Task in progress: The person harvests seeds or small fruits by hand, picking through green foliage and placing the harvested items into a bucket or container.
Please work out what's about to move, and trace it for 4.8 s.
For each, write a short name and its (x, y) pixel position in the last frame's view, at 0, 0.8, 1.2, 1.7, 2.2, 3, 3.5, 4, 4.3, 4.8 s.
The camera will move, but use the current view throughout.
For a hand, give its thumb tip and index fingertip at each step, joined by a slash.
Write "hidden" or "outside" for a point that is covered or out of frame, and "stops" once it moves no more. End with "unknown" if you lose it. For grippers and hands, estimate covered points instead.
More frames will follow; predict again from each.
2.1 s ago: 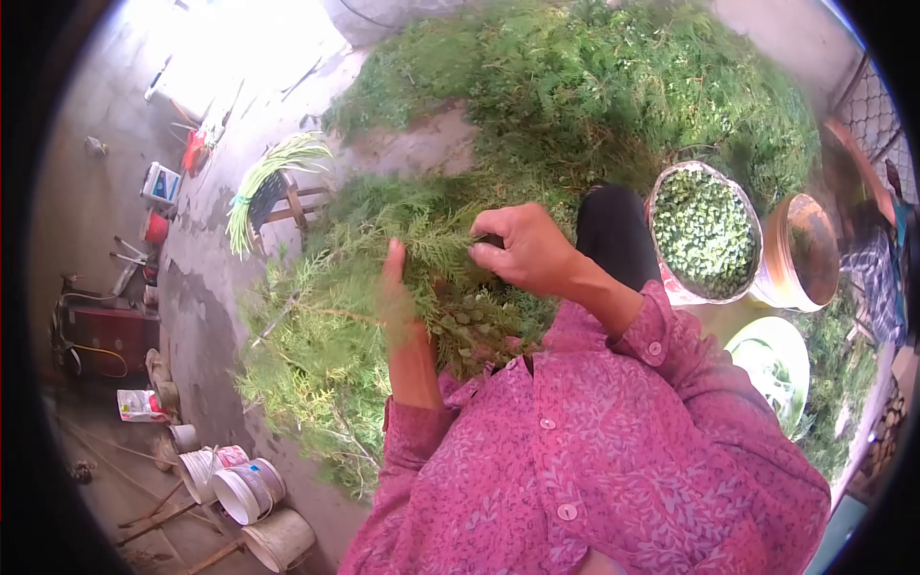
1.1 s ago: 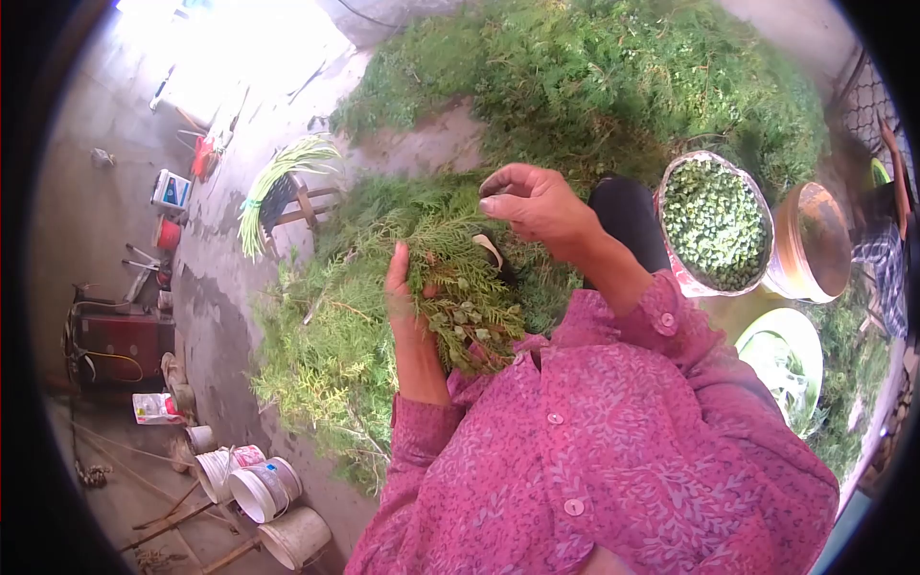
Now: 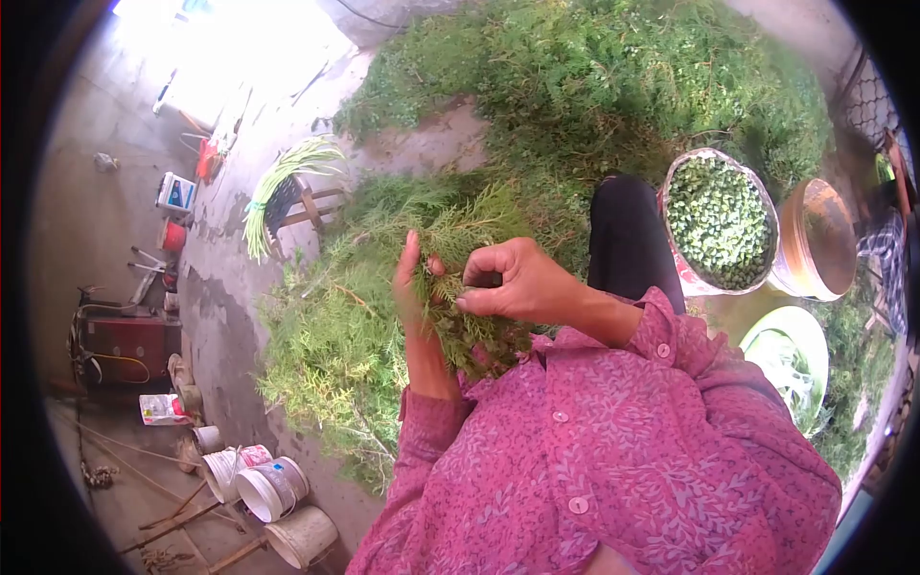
green cypress branch: (450, 282) (430, 278) (433, 278) (431, 284) (445, 287) (474, 280) (444, 274) (445, 278) (436, 285) (427, 286)
left hand: (401, 233)/(422, 254) (377, 235)/(402, 255) (382, 233)/(405, 245) (382, 261)/(399, 259) (404, 256)/(421, 251) (426, 223)/(449, 237) (391, 247)/(398, 223) (393, 254)/(402, 223) (390, 262)/(385, 231) (387, 256)/(398, 233)
right hand: (466, 301)/(473, 298) (458, 302)/(458, 279) (454, 278)/(460, 267) (476, 254)/(466, 253) (448, 263)/(448, 243) (500, 261)/(503, 276) (726, 200)/(728, 187) (549, 265)/(536, 256) (493, 297)/(495, 295) (527, 280)/(516, 282)

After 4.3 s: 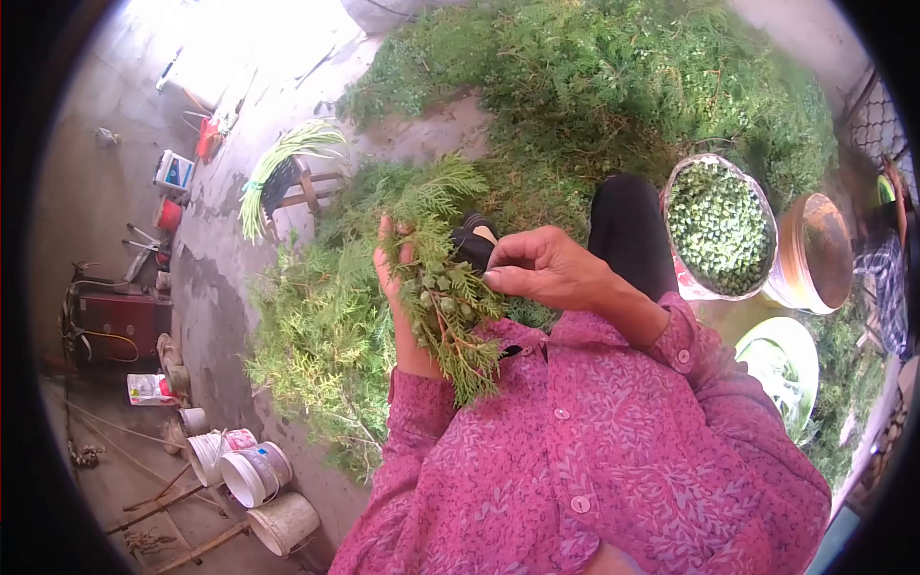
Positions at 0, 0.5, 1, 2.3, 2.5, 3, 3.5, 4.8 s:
green cypress branch: (434, 270) (424, 272) (437, 271) (434, 260) (445, 250) (410, 253) (440, 256) (411, 265)
left hand: (388, 244)/(386, 213) (386, 239)/(397, 216) (387, 250)/(406, 217) (371, 211)/(389, 219) (384, 199)/(403, 204) (338, 221)/(358, 223) (368, 213)/(387, 217) (332, 233)/(348, 226)
right hand: (494, 284)/(495, 282) (531, 265)/(520, 268) (471, 281)/(470, 272) (490, 290)/(482, 279) (514, 283)/(510, 274) (735, 215)/(737, 197) (507, 309)/(495, 295) (450, 309)/(450, 295)

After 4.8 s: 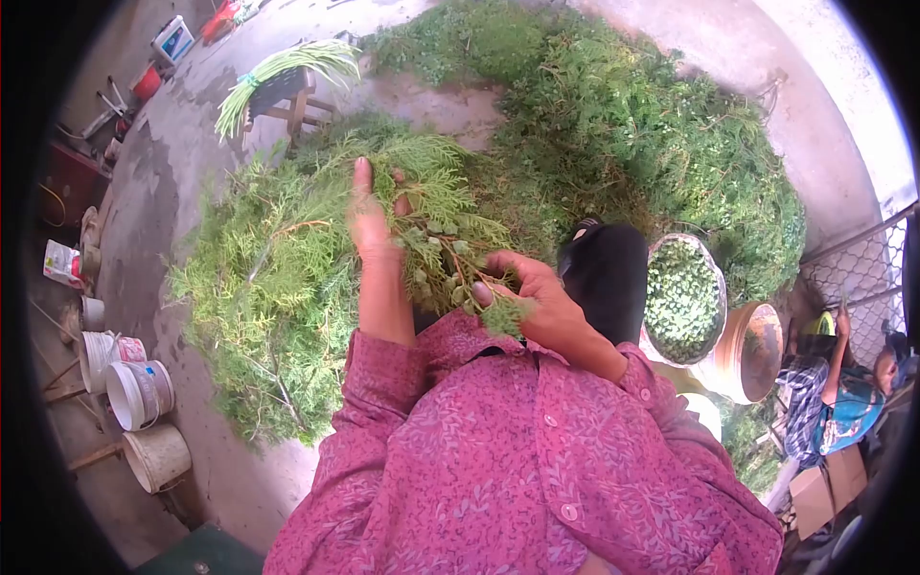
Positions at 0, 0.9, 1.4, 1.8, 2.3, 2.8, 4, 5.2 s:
green cypress branch: (424, 227) (422, 199) (428, 200) (447, 205) (405, 199) (491, 220) (508, 225) (508, 224)
left hand: (359, 157)/(369, 157) (360, 161)/(373, 155) (389, 168)/(391, 164) (388, 143)/(419, 144) (338, 139)/(357, 141) (448, 133)/(458, 143) (493, 138)/(516, 147) (493, 144)/(514, 162)
right hand: (478, 290)/(472, 275) (694, 283)/(706, 267) (522, 258)/(512, 241) (514, 242)/(503, 237) (617, 273)/(613, 270) (664, 269)/(658, 251) (528, 247)/(531, 216) (526, 248)/(518, 228)

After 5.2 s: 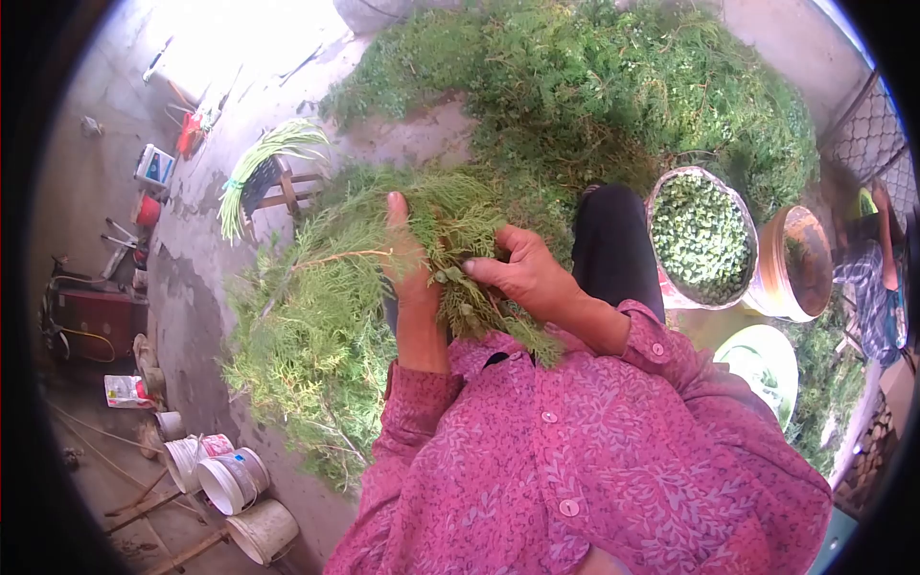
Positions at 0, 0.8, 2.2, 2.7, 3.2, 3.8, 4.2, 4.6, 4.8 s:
green cypress branch: (443, 252) (437, 253) (451, 259) (457, 257) (438, 263) (445, 246) (464, 222) (421, 228) (415, 231)
left hand: (396, 190)/(428, 193) (396, 204)/(416, 208) (394, 203)/(420, 202) (406, 200)/(429, 196) (371, 201)/(395, 202) (388, 197)/(414, 192) (405, 214)/(440, 197) (361, 209)/(375, 207) (367, 225)/(382, 224)
right hand: (468, 267)/(460, 249) (723, 227)/(726, 215) (490, 264)/(476, 263) (479, 269)/(465, 267) (495, 276)/(480, 269) (472, 284)/(470, 266) (502, 261)/(494, 249) (540, 264)/(530, 264) (682, 215)/(675, 206)

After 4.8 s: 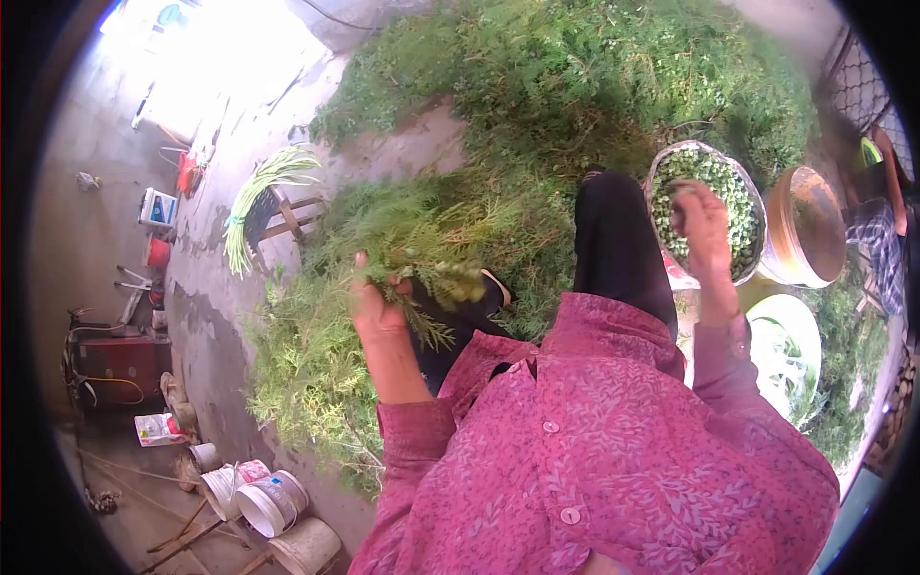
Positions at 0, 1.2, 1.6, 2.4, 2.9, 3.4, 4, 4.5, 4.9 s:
green cypress branch: (407, 252) (436, 271) (446, 271) (434, 275) (407, 266) (427, 255) (421, 265) (393, 258) (401, 251)
left hand: (359, 252)/(373, 249) (434, 256)/(442, 248) (431, 240)/(443, 240) (429, 257)/(436, 258) (372, 265)/(382, 265) (385, 254)/(396, 252) (385, 261)/(398, 257) (357, 270)/(370, 265) (370, 272)/(379, 267)
right hand: (678, 198)/(669, 190) (485, 270)/(484, 255) (485, 271)/(497, 281) (472, 300)/(475, 284) (648, 184)/(647, 181) (519, 276)/(516, 245) (471, 283)/(464, 249) (489, 299)/(482, 297) (475, 269)/(466, 267)

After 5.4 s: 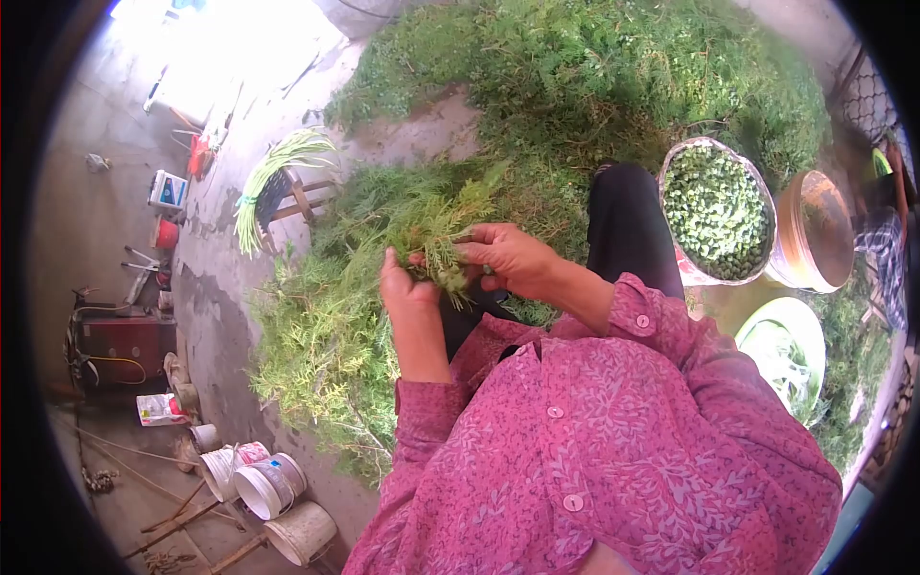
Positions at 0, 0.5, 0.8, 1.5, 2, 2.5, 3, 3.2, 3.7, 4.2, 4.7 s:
green cypress branch: (428, 237) (430, 241) (425, 240) (424, 240) (358, 255) (429, 230) (412, 230) (313, 284) (327, 310) hidden hidden
handful of green cypress cones: hidden hidden hidden hidden hidden hidden (488, 279) (529, 251) (653, 189) (655, 215) (595, 269)
left hand: (390, 243)/(405, 236) (385, 241)/(396, 239) (378, 251)/(390, 249) (368, 243)/(384, 236) (355, 266)/(358, 265) (394, 240)/(411, 233) (378, 249)/(393, 242) (329, 281)/(338, 271) (285, 333)/(297, 331) (497, 255)/(491, 236) (601, 280)/(589, 262)
right hand: (458, 251)/(452, 246) (493, 258)/(487, 270) (490, 270)/(477, 260) (471, 290)/(471, 299) (705, 161)/(702, 158) (484, 260)/(481, 242) (461, 313)/(462, 313) (515, 238)/(510, 246) (675, 152)/(640, 164) (697, 179)/(648, 187) (616, 224)/(574, 246)

